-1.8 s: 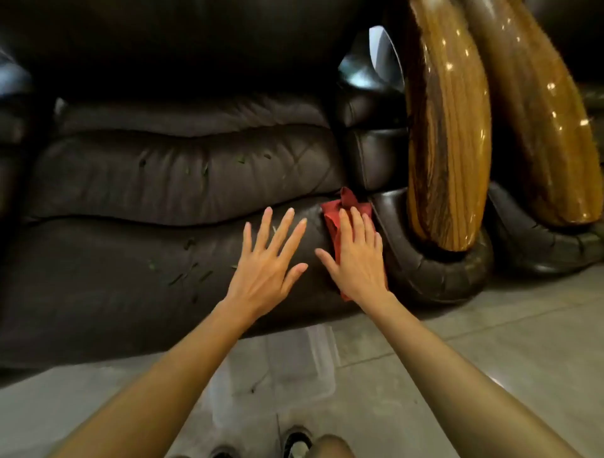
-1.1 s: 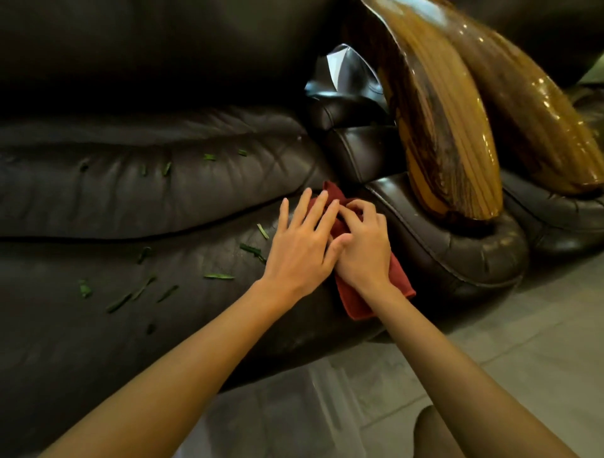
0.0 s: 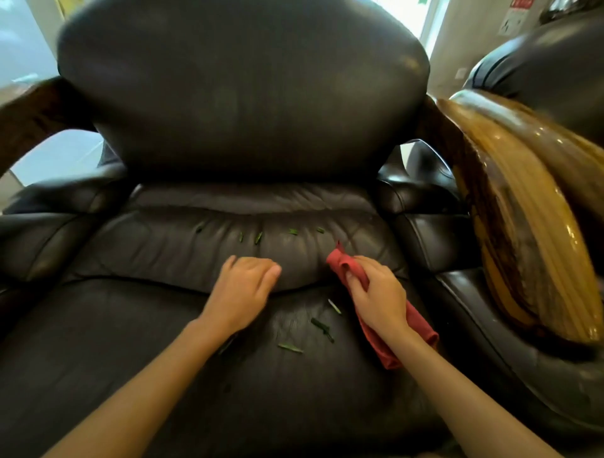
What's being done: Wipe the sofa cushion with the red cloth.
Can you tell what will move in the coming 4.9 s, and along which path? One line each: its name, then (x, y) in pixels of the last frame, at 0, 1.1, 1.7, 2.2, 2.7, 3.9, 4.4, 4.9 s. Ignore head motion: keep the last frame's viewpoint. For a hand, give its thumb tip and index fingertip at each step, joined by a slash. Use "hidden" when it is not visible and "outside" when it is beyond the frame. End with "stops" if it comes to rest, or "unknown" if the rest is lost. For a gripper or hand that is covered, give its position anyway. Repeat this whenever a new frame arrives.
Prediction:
red cloth: (379, 310) (291, 233) (262, 243) (266, 240) (282, 311) (265, 323) (283, 318) (285, 314)
left hand: (277, 270)/(279, 271) (200, 262)/(206, 250) stops
right hand: (350, 272)/(349, 261) (264, 224)/(266, 211) (235, 252)/(236, 233) (232, 245)/(245, 234) (237, 305)/(252, 296) (280, 310)/(250, 284) (317, 312)/(281, 300) (281, 340)/(262, 310)

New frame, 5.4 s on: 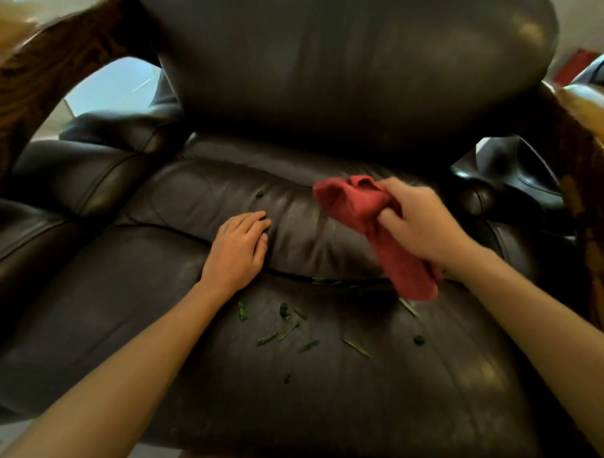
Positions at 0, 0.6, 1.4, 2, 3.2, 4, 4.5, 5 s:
red cloth: (382, 229) (332, 213) (290, 250) (365, 268) (404, 310) (385, 282) (354, 308) (428, 294)
left hand: (265, 235)/(266, 224) (260, 230)/(261, 222) (221, 215)/(230, 205) (238, 221)/(242, 209) (244, 223)/(247, 213) stops
right hand: (380, 210)/(370, 192) (314, 209)/(311, 183) (273, 258)/(252, 251) (353, 247)/(322, 236) (383, 284)/(363, 271) (368, 252)/(344, 247) (328, 280)/(311, 269) (418, 268)/(395, 252)

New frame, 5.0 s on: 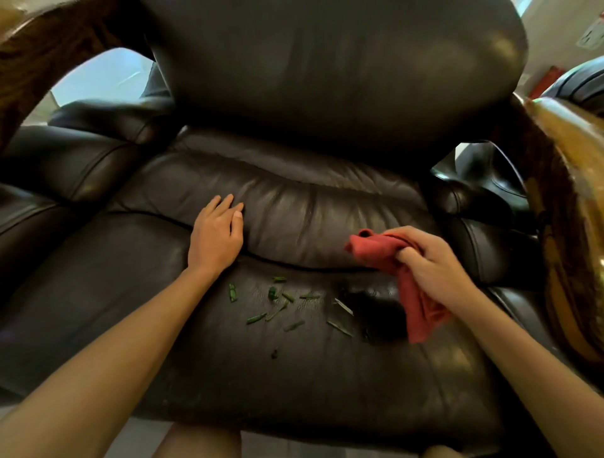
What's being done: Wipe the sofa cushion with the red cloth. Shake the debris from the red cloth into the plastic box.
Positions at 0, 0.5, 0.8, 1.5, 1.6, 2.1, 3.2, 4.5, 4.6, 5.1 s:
red cloth: (404, 277) (395, 312) (334, 298) (296, 310) (301, 321) (318, 333) (303, 340) stops
green leaf scraps: (287, 306) (287, 306) (271, 309) hidden hidden hidden hidden hidden hidden hidden
left hand: (236, 212)/(238, 204) (236, 210)/(238, 202) (235, 207)/(252, 211) (240, 319)/(246, 281) (248, 336)/(252, 294) (257, 342)/(260, 302) outside outside outside outside
right hand: (396, 254)/(375, 239) (364, 290)/(363, 269) (309, 275)/(304, 254) (273, 312)/(246, 315) (283, 325)/(257, 329) (260, 346)/(266, 323) (259, 357)/(264, 314) (255, 351)/(267, 312) (255, 352)/(268, 312) (255, 350)/(268, 307)

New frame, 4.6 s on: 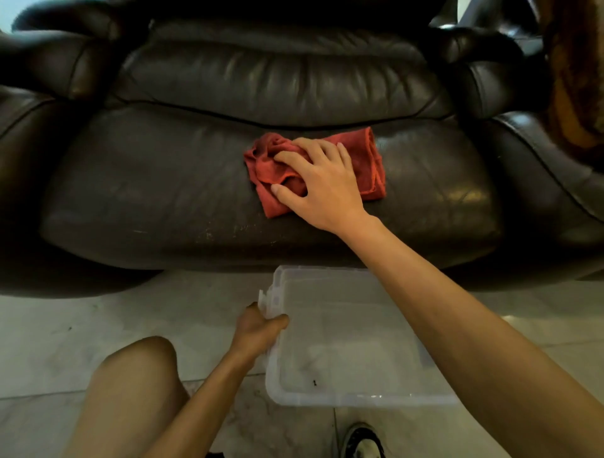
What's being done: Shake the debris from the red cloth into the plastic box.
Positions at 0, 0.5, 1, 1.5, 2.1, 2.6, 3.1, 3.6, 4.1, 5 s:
red cloth: (315, 170) (315, 172) (315, 172) (315, 171) (308, 316) (365, 119) (346, 150) (309, 295) (372, 180) (364, 351)
clear plastic box: (359, 337) (388, 370) (359, 372) (356, 374) (351, 365) (357, 345) (362, 334) (373, 354) (370, 348) (365, 349)
left hand: (290, 317)/(282, 306) (259, 335)/(258, 326) (253, 315)/(247, 311) (251, 319)/(242, 318) (250, 311)/(244, 323) (255, 308)/(246, 313) (256, 304)/(245, 307) (253, 309)/(249, 312) (254, 311)/(254, 315) (253, 315)/(249, 330)
right hand: (275, 185)/(280, 155) (274, 184)/(279, 151) (274, 181)/(277, 152) (277, 178)/(278, 152) (293, 302)/(283, 286) (336, 93)/(337, 90) (313, 155)/(308, 140) (313, 292)/(292, 271) (351, 177)/(346, 160) (334, 336)/(314, 320)

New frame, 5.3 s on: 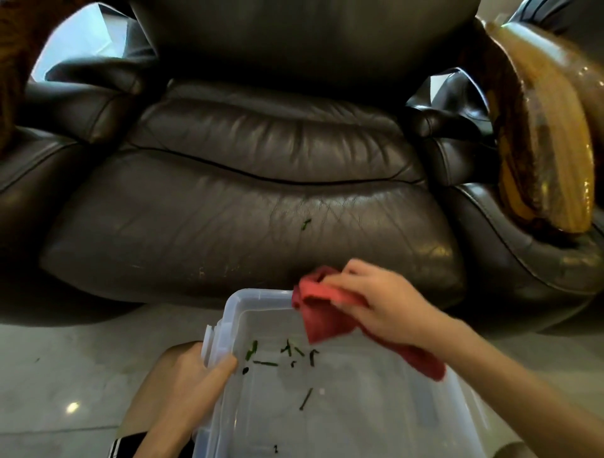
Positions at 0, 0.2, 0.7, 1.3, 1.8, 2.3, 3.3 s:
red cloth: (354, 316) (356, 207) (327, 198) (327, 307) (317, 265) (341, 390) (311, 358)
clear plastic box: (334, 385) (338, 382) (337, 372) (341, 392) (335, 391) (362, 411) (324, 371)
left hand: (236, 350)/(232, 362) (249, 345)/(237, 358) (241, 343)/(234, 357) (234, 356)/(235, 373) (236, 363)/(236, 366) (273, 382)/(270, 373) (270, 357)/(260, 350)
right hand: (333, 285)/(317, 270) (342, 180)/(337, 168) (296, 186)/(301, 173) (297, 298)/(287, 281) (290, 266)/(288, 247) (317, 386)/(307, 361) (331, 394)/(324, 380)

